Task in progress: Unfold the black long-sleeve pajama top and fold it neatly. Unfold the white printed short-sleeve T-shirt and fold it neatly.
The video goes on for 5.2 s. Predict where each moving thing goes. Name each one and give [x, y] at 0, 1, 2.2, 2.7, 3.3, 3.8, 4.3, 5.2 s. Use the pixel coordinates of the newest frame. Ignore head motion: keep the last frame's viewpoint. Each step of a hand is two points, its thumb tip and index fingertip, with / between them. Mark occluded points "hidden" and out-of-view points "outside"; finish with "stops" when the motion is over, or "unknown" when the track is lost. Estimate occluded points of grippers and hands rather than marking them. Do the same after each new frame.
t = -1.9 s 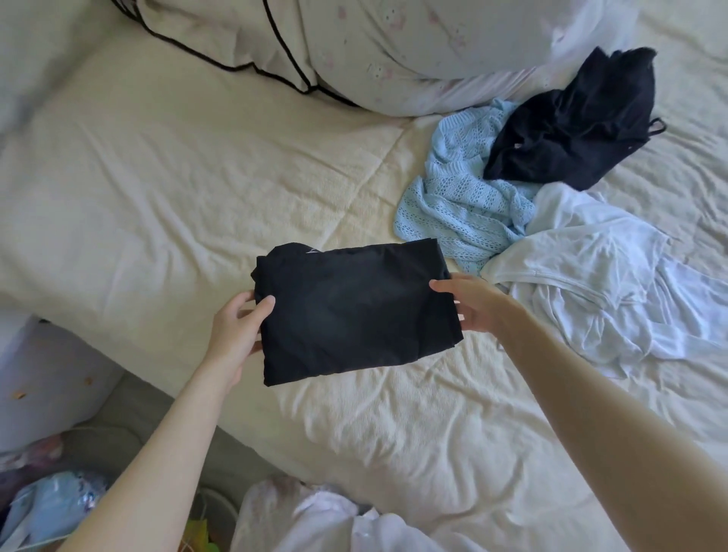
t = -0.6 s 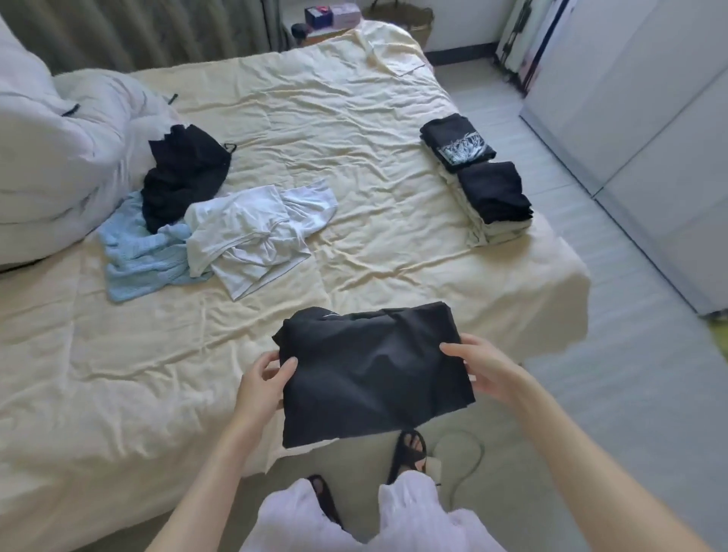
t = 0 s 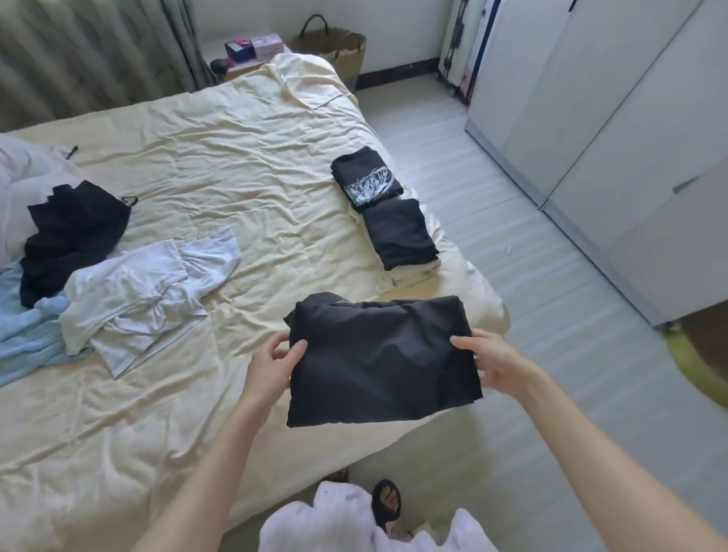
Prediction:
black folded pajama top: [381, 360] [404, 238] [406, 238] [406, 238] [406, 238] hidden hidden hidden
white bear-print T-shirt: [127, 290] [127, 290] [127, 290] [127, 290] [127, 290] [127, 290] [131, 285] outside
left hand: [305, 341]/[305, 337] [404, 173]/[400, 172] [394, 248]/[388, 227] [233, 339]/[204, 313] outside [65, 432]/[62, 414] [85, 441]/[90, 425] outside
right hand: [450, 340]/[442, 336] [431, 255]/[429, 253] [419, 236]/[414, 214] [294, 283]/[278, 249] [86, 390]/[79, 353] [122, 304]/[126, 298] [128, 298]/[135, 300] outside

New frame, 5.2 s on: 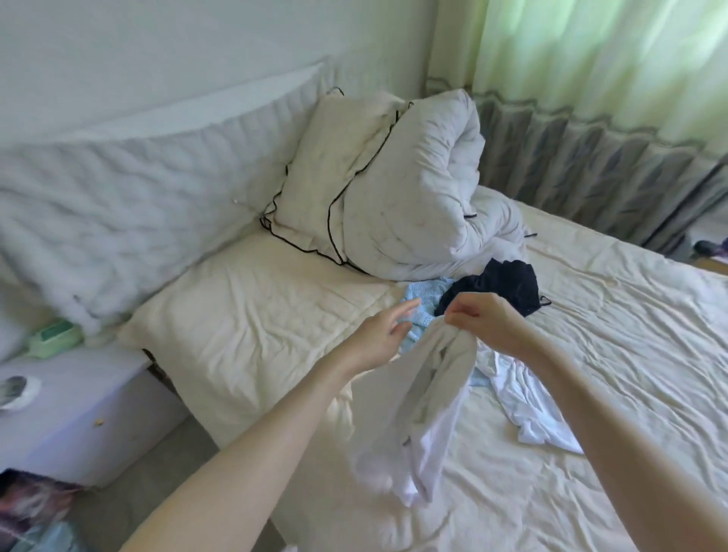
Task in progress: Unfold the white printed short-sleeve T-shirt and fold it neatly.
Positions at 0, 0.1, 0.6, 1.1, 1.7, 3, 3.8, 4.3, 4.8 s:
white bear-print T-shirt: [412, 410] [397, 406] [459, 294] [587, 281] [425, 301] [326, 343] [270, 420] [308, 389] [313, 369]
left hand: [409, 319]/[419, 297] [412, 302]/[423, 286] [494, 187]/[491, 200] [598, 113]/[601, 120] [351, 151]/[357, 160] [150, 111]/[129, 123] outside [216, 242]/[208, 251] [257, 282]/[251, 267]
right hand: [448, 320]/[449, 325] [440, 300]/[439, 306] [530, 170]/[526, 169] [649, 105]/[657, 125] [533, 115]/[546, 118] [430, 120]/[450, 154] outside/[523, 9] [361, 217]/[375, 242] [344, 265]/[352, 267]

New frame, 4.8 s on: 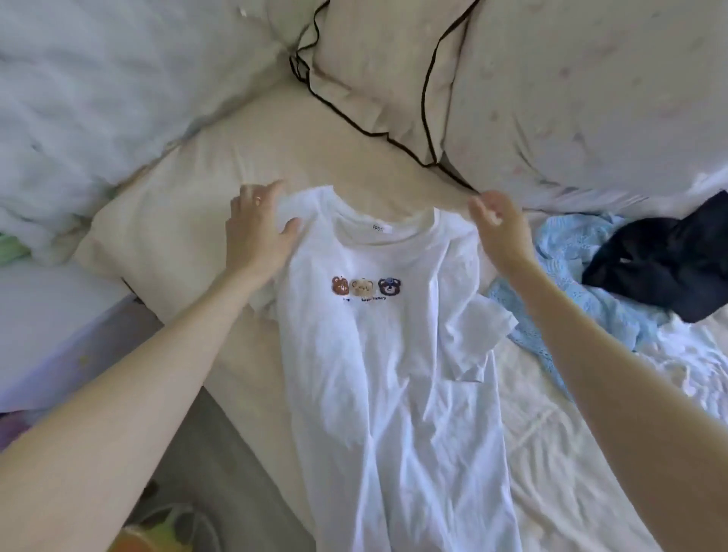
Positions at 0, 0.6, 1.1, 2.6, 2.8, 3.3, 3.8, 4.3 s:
white bear-print T-shirt: [387, 381] [387, 376] [384, 387] [422, 427] [420, 427] [428, 468] [432, 435] [428, 468]
left hand: [294, 219]/[281, 184] [322, 453]/[322, 450] [263, 542]/[269, 545] [320, 537]/[297, 511] [335, 529]/[333, 522] outside outside [271, 444]/[269, 433]
right hand: [470, 199]/[479, 200] [485, 470]/[511, 469] [530, 538]/[528, 541] [596, 539]/outside [598, 539]/outside outside outside [398, 442]/[404, 401]

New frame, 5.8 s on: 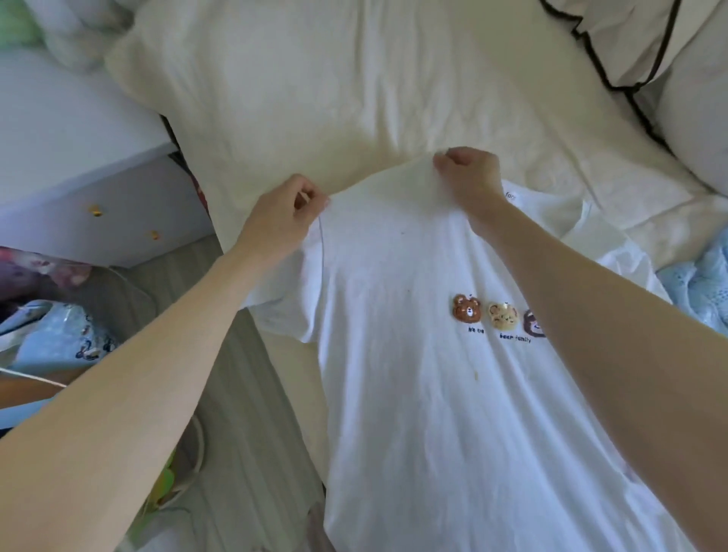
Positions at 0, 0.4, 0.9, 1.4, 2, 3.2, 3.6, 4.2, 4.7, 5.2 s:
white bear-print T-shirt: [489, 410] [495, 414] [481, 420] [460, 429] [465, 442] [487, 414] [487, 405] [490, 406] [460, 390] [454, 393]
left hand: [327, 194]/[318, 200] [255, 247]/[246, 256] [199, 284]/[186, 285] [203, 335]/[208, 327] [229, 309]/[227, 311] [338, 362]/[326, 355] [410, 404]/[393, 389] [393, 439]/[385, 439] [465, 386]/[461, 337] [476, 388]/[463, 337]
right hand: [439, 155]/[437, 162] [374, 274]/[381, 243] [303, 341]/[316, 289] [314, 351]/[343, 285] [374, 328]/[372, 311] [375, 202]/[376, 220] [479, 308]/[482, 335] [489, 305]/[495, 308] [664, 397]/[690, 418] outside

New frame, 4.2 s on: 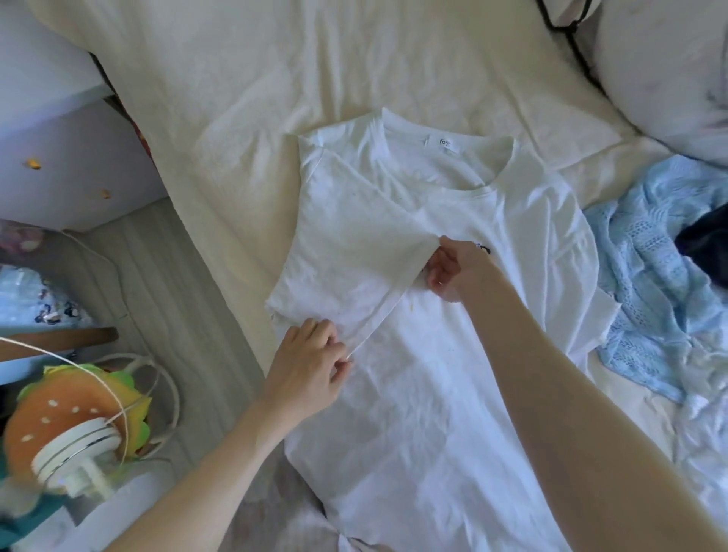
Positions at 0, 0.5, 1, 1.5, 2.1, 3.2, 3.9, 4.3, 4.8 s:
white bear-print T-shirt: [432, 336] [418, 333] [410, 335] [462, 347] [428, 341] [465, 340] [476, 366] [440, 352] [429, 340]
left hand: [343, 367]/[333, 366] [409, 319]/[407, 276] [418, 319]/[407, 275] [407, 283]/[412, 278] [552, 217]/[534, 223] [489, 251]/[470, 255] [311, 286]/[284, 260] [305, 401]/[299, 402] [307, 510]/[301, 487]
right hand: [431, 243]/[435, 245] [584, 321]/[606, 339] [648, 312]/[643, 332] [614, 285]/[603, 285] [586, 322]/[573, 329] [536, 370]/[542, 374] [434, 393]/[442, 361] [452, 439]/[459, 406] [564, 532]/[586, 515]

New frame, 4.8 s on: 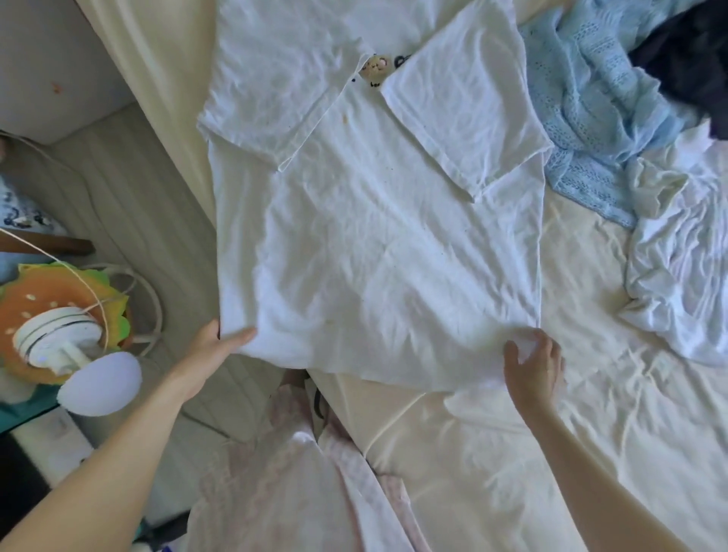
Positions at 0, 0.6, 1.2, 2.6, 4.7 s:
white bear-print T-shirt: [375, 176] [378, 198] [391, 196] [386, 203] [402, 24]
left hand: [256, 327]/[253, 315] [207, 374]/[210, 378] [176, 370]/[180, 359] [159, 386]/[170, 367] outside
right hand: [510, 345]/[533, 333] [555, 368]/[550, 370] [601, 350]/[600, 355] [578, 385]/[593, 373] outside

